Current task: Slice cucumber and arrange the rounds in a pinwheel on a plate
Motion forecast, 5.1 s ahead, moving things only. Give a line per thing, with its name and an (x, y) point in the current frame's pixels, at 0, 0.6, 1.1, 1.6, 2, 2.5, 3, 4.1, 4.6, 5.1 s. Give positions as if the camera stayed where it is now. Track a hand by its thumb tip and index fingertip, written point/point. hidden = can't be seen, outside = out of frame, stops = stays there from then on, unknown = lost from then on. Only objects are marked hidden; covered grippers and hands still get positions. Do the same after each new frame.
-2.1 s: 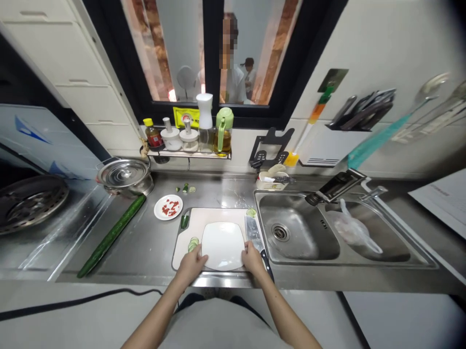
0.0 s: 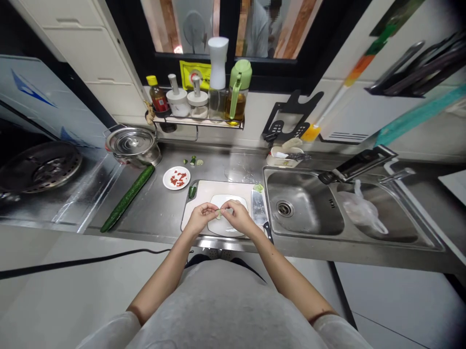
thin cucumber slice: (219, 211) (224, 206) (227, 202) (228, 200) (227, 199) (227, 200) stops
left hand: (221, 212)/(217, 210) (224, 205)/(221, 200) (228, 203)/(224, 196) (229, 199)/(226, 194) (226, 200)/(228, 194) (225, 201)/(228, 196) (226, 200)/(228, 196) (188, 213)/(188, 211) (201, 218)/(196, 219) (201, 215)/(198, 216)
right hand: (222, 209)/(222, 212) (229, 207)/(226, 209) (231, 205)/(229, 208) (232, 203)/(230, 205) (231, 203)/(231, 203) (231, 204)/(229, 203) (230, 206)/(228, 204) (264, 214)/(261, 212) (252, 216)/(249, 213) (247, 217)/(244, 216)

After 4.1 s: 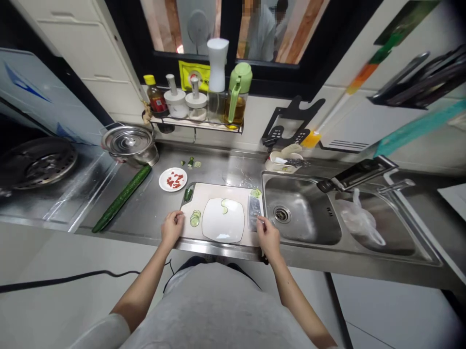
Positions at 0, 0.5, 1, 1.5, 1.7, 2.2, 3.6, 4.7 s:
thin cucumber slice: (194, 221) (194, 221) (194, 218) (210, 214) (213, 212) (219, 209) (223, 203) (223, 203)
left hand: (182, 215)/(183, 213) (195, 221)/(190, 222) (196, 218)/(192, 220) (209, 213)/(205, 214) (212, 211)/(208, 211) (218, 207)/(218, 201) (220, 207)/(220, 202) (219, 207)/(221, 205)
right hand: (259, 221)/(257, 218) (247, 223)/(245, 219) (242, 223)/(240, 221) (213, 213)/(212, 210) (215, 211)/(215, 212) (222, 208)/(221, 210) (227, 204)/(229, 204) (228, 202)/(227, 203)

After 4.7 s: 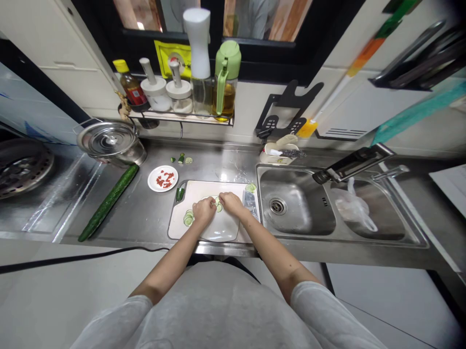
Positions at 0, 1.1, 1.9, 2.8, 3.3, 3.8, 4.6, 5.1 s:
thin cucumber slice: (188, 220) (188, 220) (188, 220) (188, 220) (188, 220) (188, 220) (188, 215) (206, 223)
left hand: (212, 205)/(215, 203) (214, 203)/(213, 203) (214, 203)/(214, 201) (206, 198)/(206, 198) (183, 217)/(183, 216) (186, 222)/(185, 220) (187, 222)/(189, 220) (209, 230)/(206, 221)
right hand: (222, 200)/(221, 200) (225, 201)/(226, 199) (221, 202)/(217, 199) (229, 202)/(227, 198) (243, 216)/(240, 211) (233, 224)/(234, 234) (231, 229)/(229, 228) (209, 228)/(208, 223)

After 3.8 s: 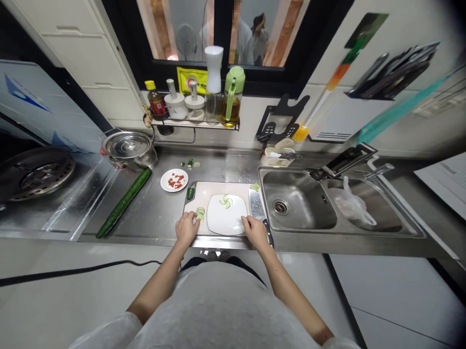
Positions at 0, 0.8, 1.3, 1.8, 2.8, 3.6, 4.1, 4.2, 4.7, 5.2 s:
thin cucumber slice: (199, 215) (200, 211) (221, 213) (225, 211) (232, 213) (239, 211) stops
left hand: (199, 218)/(197, 216) (200, 217)/(201, 216) (224, 218)/(220, 211) (218, 205)/(219, 206) (232, 209)/(228, 199) (237, 211)/(241, 204) (238, 211)/(239, 211) (238, 213)/(240, 213) (236, 219)/(239, 216) (235, 219)/(240, 215)
right hand: (243, 216)/(244, 226) (242, 220)/(239, 220) (224, 217)/(222, 214) (229, 208)/(228, 210) (234, 212)/(234, 215) (242, 213)/(242, 216) (245, 218)/(242, 214) stops

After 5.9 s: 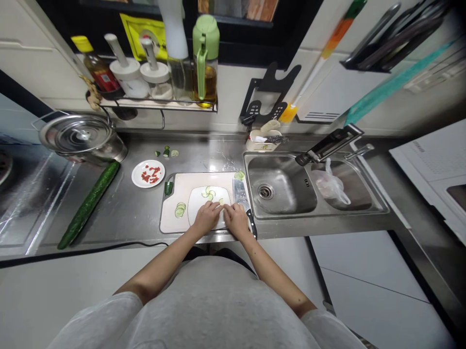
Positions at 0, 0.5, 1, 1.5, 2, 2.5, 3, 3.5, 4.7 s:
thin cucumber slice: (179, 212) (179, 212) (179, 212) (178, 210) (194, 209) (202, 207) stops
left hand: (218, 212)/(224, 206) (191, 217)/(195, 211) (179, 214)/(174, 213) (178, 215)/(178, 213) (195, 211)/(191, 204) (196, 200)/(203, 206) (203, 204)/(206, 201) (207, 206)/(203, 194) (205, 208)/(204, 197)
right hand: (225, 210)/(224, 205) (251, 201)/(248, 199) (242, 205)/(244, 210) (237, 207)/(234, 206) (201, 208)/(199, 203) (207, 204)/(207, 204) (207, 206)/(206, 206) (210, 204)/(212, 208) (207, 205)/(210, 208)

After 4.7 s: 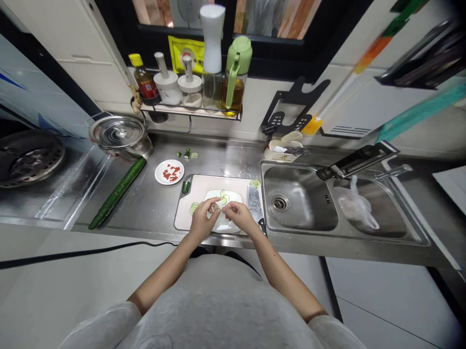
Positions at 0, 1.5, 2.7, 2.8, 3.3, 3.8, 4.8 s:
thin cucumber slice: (221, 208) (236, 210) stops
left hand: (220, 211)/(220, 200) (232, 211)/(232, 210) (232, 211)/(232, 208) (231, 211)/(232, 207) (235, 210)/(233, 209) (236, 210)/(233, 209) (191, 211)/(189, 206)
right hand: (222, 208)/(224, 212) (239, 209)/(241, 209) (244, 208)/(245, 208) (247, 206)/(247, 206) (239, 208)/(244, 207) (238, 208)/(242, 207) (246, 210)/(245, 212)

